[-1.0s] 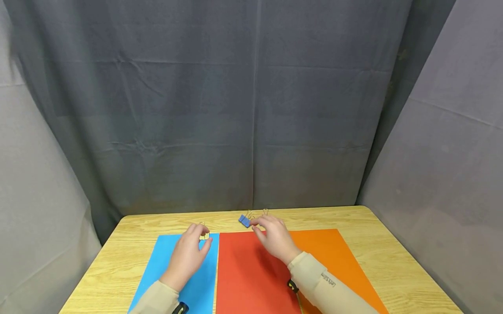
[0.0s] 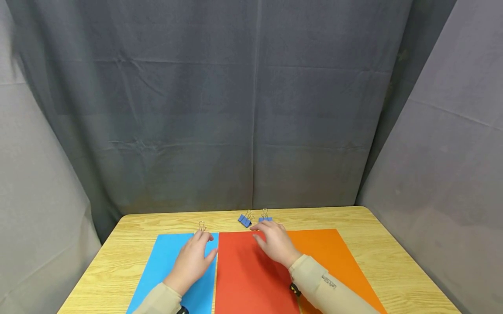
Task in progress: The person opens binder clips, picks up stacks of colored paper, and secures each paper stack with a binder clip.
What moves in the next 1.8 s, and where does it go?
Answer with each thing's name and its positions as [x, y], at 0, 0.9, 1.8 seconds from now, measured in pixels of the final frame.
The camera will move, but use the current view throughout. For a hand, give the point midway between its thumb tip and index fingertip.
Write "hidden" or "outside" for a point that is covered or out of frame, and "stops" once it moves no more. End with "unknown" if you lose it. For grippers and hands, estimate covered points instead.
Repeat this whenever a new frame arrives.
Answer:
right hand: [258, 231] [261, 221] [256, 212]

